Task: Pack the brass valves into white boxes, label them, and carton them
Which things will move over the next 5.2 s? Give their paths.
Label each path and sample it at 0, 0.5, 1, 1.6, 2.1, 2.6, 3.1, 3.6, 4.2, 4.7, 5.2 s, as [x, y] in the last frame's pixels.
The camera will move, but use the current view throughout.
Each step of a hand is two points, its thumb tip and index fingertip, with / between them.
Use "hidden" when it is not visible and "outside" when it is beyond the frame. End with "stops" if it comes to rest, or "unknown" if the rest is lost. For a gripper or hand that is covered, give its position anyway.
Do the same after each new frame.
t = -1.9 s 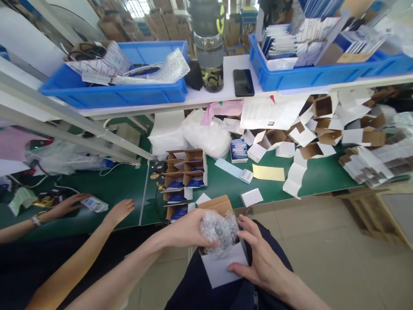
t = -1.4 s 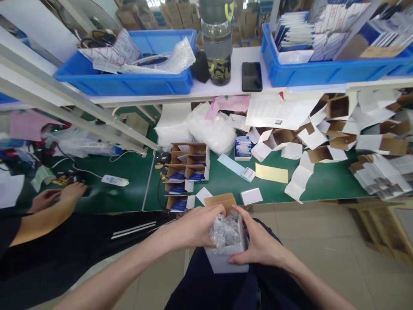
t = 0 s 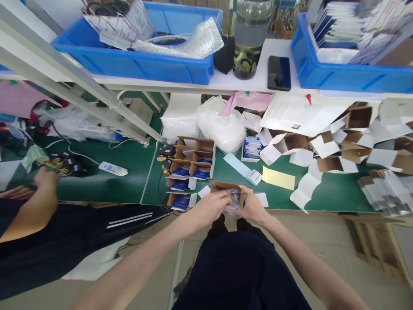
bubble-wrapped valve: [233, 200] [231, 193] [227, 192] [226, 193] [233, 197] hidden hidden hidden [232, 197] hidden hidden
blue and white card: [205, 192] [205, 192] [206, 192] [207, 197] [238, 192] [232, 193] [230, 192] [226, 191] hidden hidden hidden
left hand: [226, 205]/[232, 206] [234, 194]/[232, 190] [215, 196]/[215, 191] [212, 199]/[210, 198] [233, 199]/[231, 189] unknown
right hand: [232, 211]/[237, 191] [239, 199]/[239, 187] [228, 204]/[226, 195] [234, 207]/[234, 204] [245, 195]/[240, 193] [241, 194]/[234, 191] [233, 194]/[231, 194] [229, 193]/[228, 192] [236, 194]/[233, 190] [234, 206]/[232, 196] [231, 208]/[231, 197]

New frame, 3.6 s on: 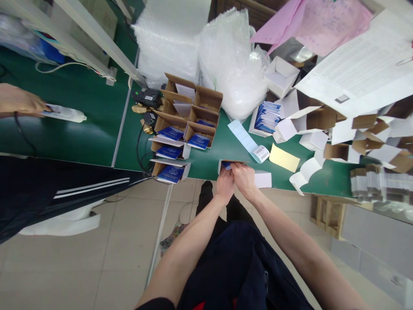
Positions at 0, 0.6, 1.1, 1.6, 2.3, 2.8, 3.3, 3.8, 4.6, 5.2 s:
bubble-wrapped valve: hidden [239, 176] hidden hidden hidden [235, 169] [235, 170] [231, 167] [224, 164] [224, 164]
left hand: [237, 177]/[235, 171] [235, 178]/[237, 169] [240, 177]/[240, 172] [236, 176]/[236, 170] [232, 173]/[235, 166] [230, 172]/[235, 164] [231, 173]/[236, 166] [228, 172]/[232, 169] [228, 166]/[217, 152] [227, 166]/[219, 153]
right hand: [235, 171]/[233, 169] [245, 174]/[241, 168] [238, 186]/[236, 174] [234, 188]/[235, 175] [236, 180]/[235, 167] [240, 177]/[240, 169] [240, 177]/[239, 166] [235, 177]/[233, 166] stops

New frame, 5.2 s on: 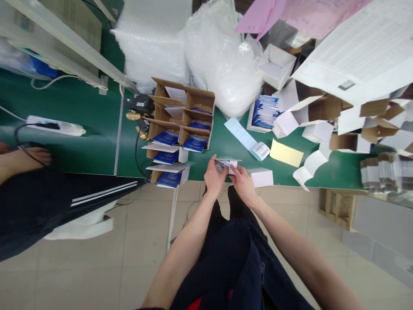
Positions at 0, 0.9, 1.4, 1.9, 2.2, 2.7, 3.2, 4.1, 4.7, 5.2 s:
left hand: [224, 167]/[215, 155] [226, 167]/[217, 157] [222, 159]/[219, 157] unknown
right hand: [233, 176]/[231, 165] [233, 176]/[231, 166] [233, 178]/[230, 166] [231, 178]/[229, 164] [230, 177]/[228, 163] [229, 177]/[226, 164] [232, 170]/[233, 168] [227, 178]/[226, 174] [221, 174]/[224, 171] [223, 178]/[222, 174]

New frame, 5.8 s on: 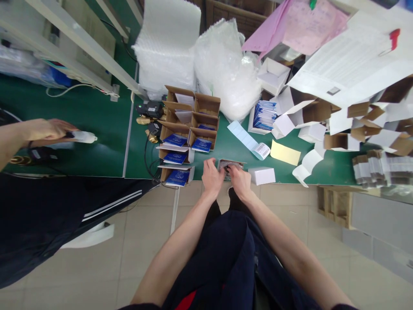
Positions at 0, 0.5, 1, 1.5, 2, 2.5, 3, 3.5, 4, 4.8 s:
left hand: [221, 168]/[217, 160] [227, 175]/[230, 171] [227, 181]/[237, 170] [229, 175]/[236, 168] [231, 170]/[235, 161] [230, 170]/[236, 166] [222, 166]/[226, 160] [226, 167]/[224, 164] [228, 169]/[230, 164] [225, 174]/[240, 170]
right hand: [230, 170]/[230, 167] [232, 173]/[229, 171] [229, 177]/[228, 165] [242, 173]/[241, 167] [240, 175]/[240, 164] [239, 175]/[241, 165] [232, 175]/[235, 162] [232, 174]/[233, 164] [233, 177]/[231, 167] [240, 181]/[239, 171]

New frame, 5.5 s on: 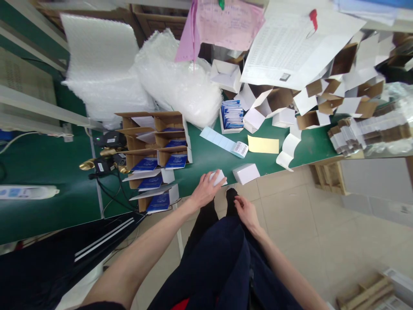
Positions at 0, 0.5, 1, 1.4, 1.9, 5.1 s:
left hand: [217, 187]/[227, 178] [218, 190]/[228, 179] [219, 186]/[224, 176] [220, 183]/[218, 169] [222, 183]/[215, 172] outside
right hand: [237, 201]/[234, 198] [240, 204]/[237, 202] [225, 185]/[224, 188] [218, 185]/[218, 186] [250, 181]/[244, 168] outside/[339, 240]

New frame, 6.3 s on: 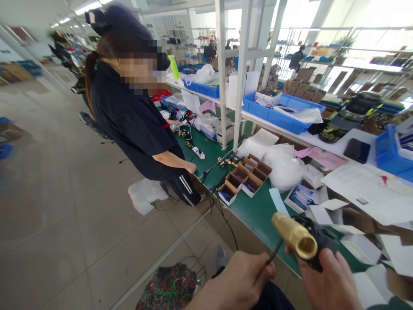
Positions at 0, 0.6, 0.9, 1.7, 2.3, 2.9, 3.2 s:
brass valve with black actuator and cable: [308, 240] [303, 235] [284, 258] [332, 248] [294, 237] [275, 245] [299, 238]
left hand: [272, 269]/[268, 279] [272, 275]/[271, 284] [278, 231]/[270, 228] [281, 284]/[275, 287] [268, 295]/[264, 298] [276, 242]/[276, 259] [272, 282]/[276, 278]
right hand: [314, 247]/[296, 233] [310, 235]/[303, 228] [296, 255]/[288, 249] [322, 250]/[319, 238] [293, 240]/[301, 230] [285, 245]/[289, 232] [297, 242]/[308, 234]

